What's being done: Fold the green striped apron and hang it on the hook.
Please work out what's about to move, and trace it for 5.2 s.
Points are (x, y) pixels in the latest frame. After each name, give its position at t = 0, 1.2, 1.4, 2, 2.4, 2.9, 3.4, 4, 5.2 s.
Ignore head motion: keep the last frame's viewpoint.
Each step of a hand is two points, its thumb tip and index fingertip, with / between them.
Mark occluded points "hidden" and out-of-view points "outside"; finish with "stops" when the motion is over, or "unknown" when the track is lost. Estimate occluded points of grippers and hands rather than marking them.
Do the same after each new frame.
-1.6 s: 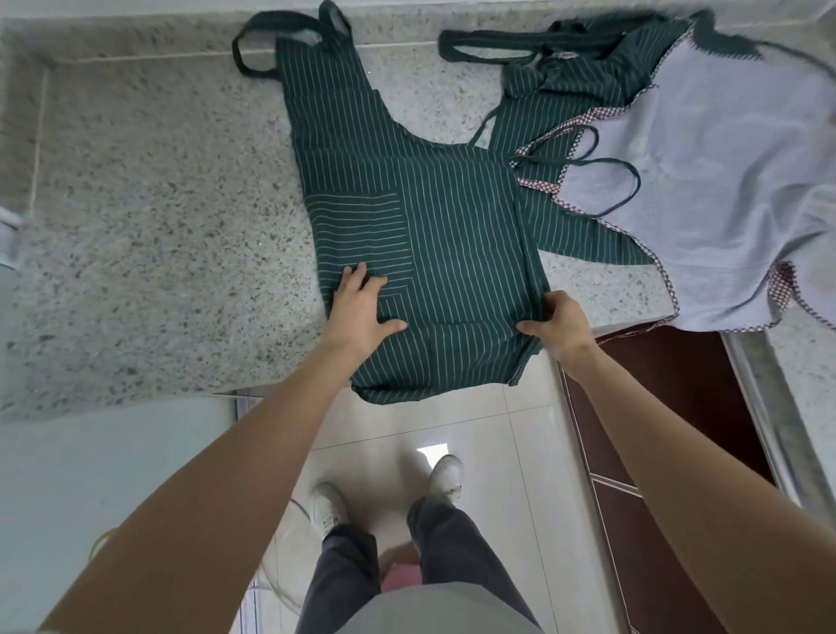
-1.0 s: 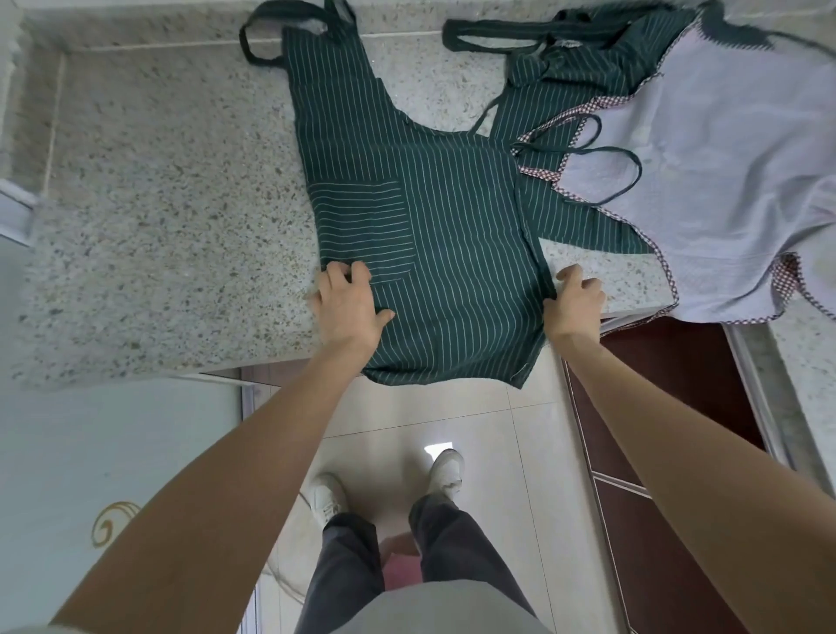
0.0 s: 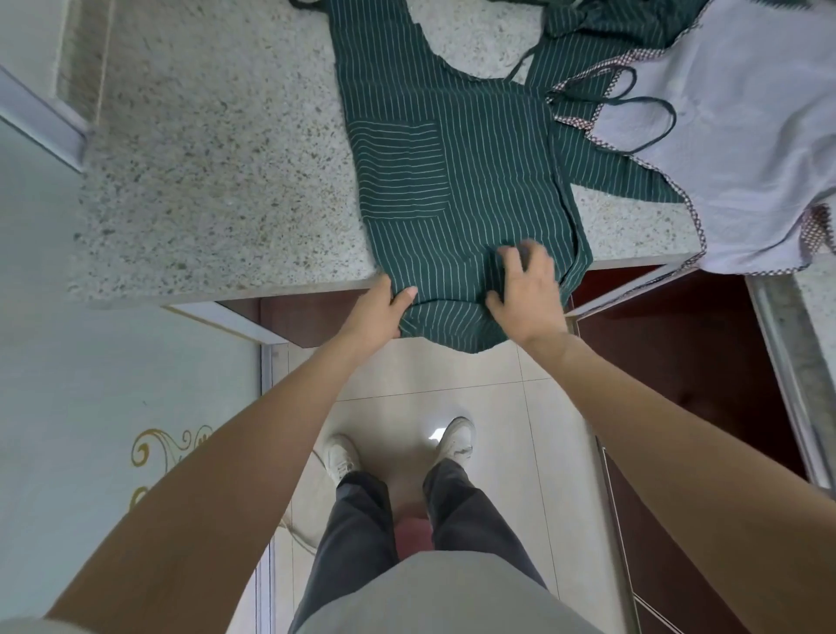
left hand: (415, 286)/(407, 286) (427, 283)/(416, 290) (442, 307)/(431, 287) (442, 281)/(441, 261) (410, 268)/(430, 228) (424, 254)/(418, 229) (384, 242)/(356, 242) (392, 238)/(376, 245) (443, 282)/(411, 203)
right hand: (487, 291)/(503, 246) (455, 332)/(453, 279) (440, 326)/(446, 273) (529, 282)/(526, 261) (563, 256)/(575, 263) (570, 242)/(572, 243) (586, 245)/(581, 235) (582, 237)/(581, 239) (559, 288)/(560, 282)

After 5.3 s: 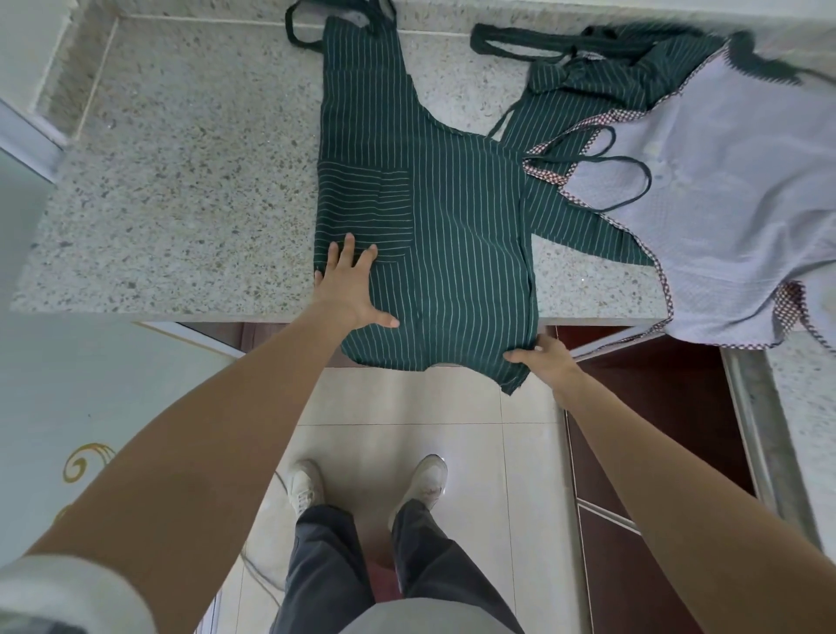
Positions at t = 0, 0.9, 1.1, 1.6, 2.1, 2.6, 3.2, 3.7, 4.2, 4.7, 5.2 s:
green striped apron: (421, 233) (404, 186) (404, 180) (426, 128) (388, 143) (387, 118) (382, 120) (386, 134) (384, 128) stops
left hand: (395, 325)/(371, 242) (436, 256)/(423, 224) (348, 218)/(352, 191) (350, 101)/(327, 52) (284, 149)/(273, 79) outside outside/(278, 5) (298, 27)/(295, 31) (316, 35)/(294, 40) (317, 123)/(303, 135) (290, 156)/(285, 184)
right hand: (508, 356)/(514, 346) (504, 234)/(480, 233) (528, 188)/(488, 197) (561, 180)/(571, 126) (532, 91)/(608, 97) (551, 41)/(568, 41) (480, 34)/(491, 39) (469, 53)/(483, 57) (397, 107)/(414, 56) (392, 133)/(402, 85) (381, 202)/(404, 133)

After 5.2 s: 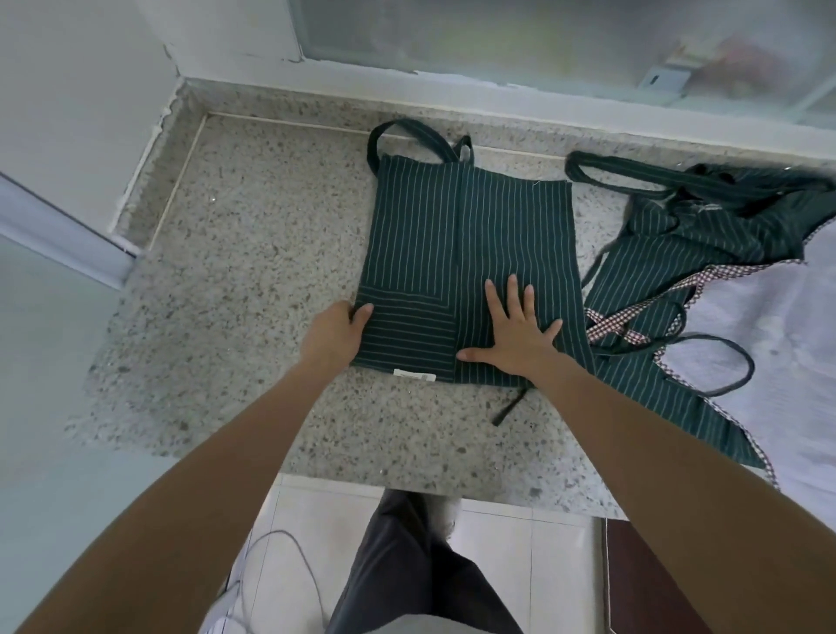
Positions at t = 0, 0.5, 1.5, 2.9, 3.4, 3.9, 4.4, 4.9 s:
left hand: (366, 299)/(355, 325) (368, 285)/(347, 282) (409, 206)/(417, 163) (434, 188)/(430, 144) (406, 170)/(392, 161) (390, 192)/(382, 197) (378, 225)/(363, 235) (410, 276)/(401, 218)
right hand: (456, 355)/(488, 278) (462, 354)/(486, 281) (442, 141)/(446, 144) (475, 137)/(446, 112) (460, 187)/(465, 158) (426, 245)/(456, 185) (425, 321)/(439, 233) (422, 320)/(447, 232)

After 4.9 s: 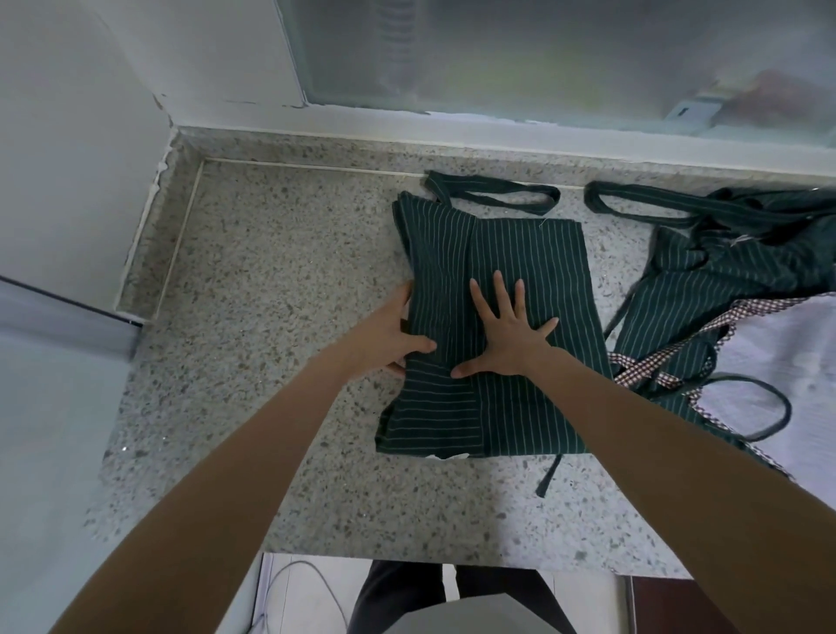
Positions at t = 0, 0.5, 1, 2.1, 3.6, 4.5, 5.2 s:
green striped apron: (494, 333) (560, 325) (559, 323) (563, 318) (563, 331) stops
left hand: (440, 342)/(424, 276) (600, 337)/(564, 252) (563, 376)/(564, 297) (600, 379)/(583, 297) (525, 374)/(536, 276) (561, 196)/(545, 199) (492, 233)/(446, 221)
right hand: (450, 378)/(470, 281) (571, 267)/(543, 278) (595, 325)/(597, 292) (601, 323)/(600, 322) (573, 333)/(578, 254) (571, 323)/(578, 230) (571, 321)/(577, 228)

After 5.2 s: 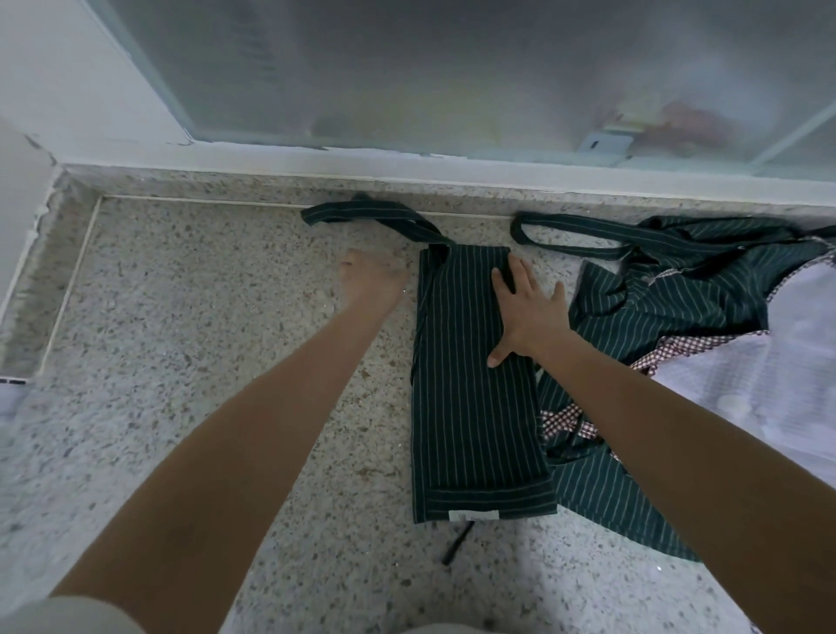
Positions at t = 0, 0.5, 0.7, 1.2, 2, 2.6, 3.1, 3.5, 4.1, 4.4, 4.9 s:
green striped apron: (477, 379) (478, 383) (478, 392) (481, 408) (491, 360) (470, 307) (468, 309) (461, 316) stops
left hand: (405, 273)/(361, 258) (450, 451)/(455, 353) (451, 449)/(466, 422) (459, 512)/(459, 470) (464, 371)/(465, 342) (445, 292)/(430, 273) (423, 283)/(412, 290) (415, 303)/(394, 289) (451, 361)/(431, 274) (454, 371)/(432, 273) (430, 396)/(425, 343)
right hand: (489, 365)/(496, 265) (498, 420)/(493, 370) (525, 457)/(508, 417) (516, 529)/(514, 459) (546, 348)/(535, 356) (506, 300)/(507, 301) (503, 311)/(529, 311) (515, 331)/(524, 267) (488, 374)/(492, 280) (491, 381)/(490, 279) (476, 391)/(484, 309)

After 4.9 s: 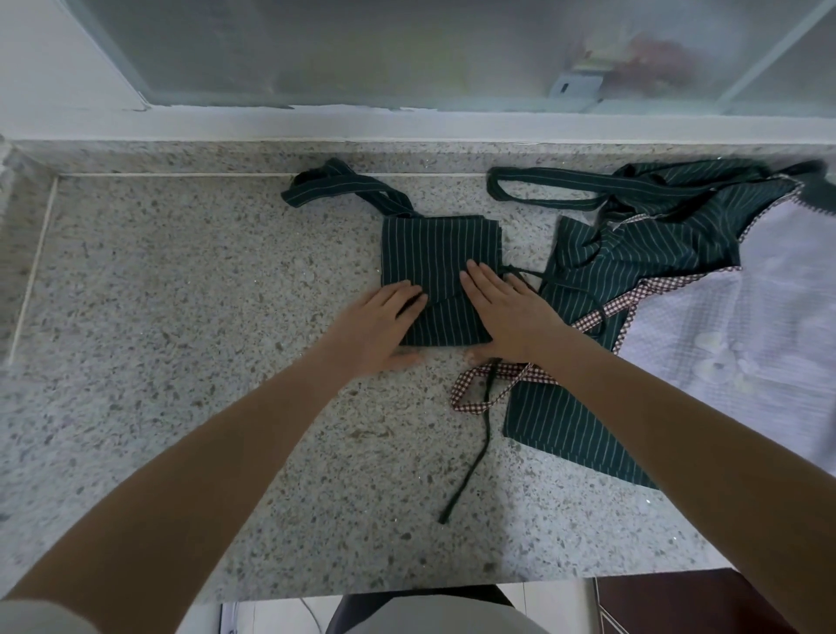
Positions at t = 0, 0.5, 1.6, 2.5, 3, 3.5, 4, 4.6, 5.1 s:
green striped apron: (441, 280) (445, 261) (446, 251) (443, 255) (437, 255) (441, 254) (446, 241) (437, 216) (438, 221)
left hand: (417, 356)/(409, 304) (409, 247)/(398, 273) (395, 226)/(380, 247) (395, 221)/(363, 229) (415, 218)/(404, 240) (403, 217)/(403, 219) (412, 148)/(376, 112) (472, 226)/(410, 151) (456, 186)/(392, 146)
right hand: (462, 347)/(465, 265) (483, 258)/(476, 259) (473, 265)/(462, 225) (449, 269)/(441, 219) (450, 277)/(444, 224) (450, 252)/(459, 233) (430, 214)/(433, 227) (473, 206)/(439, 167) (454, 177)/(444, 174)

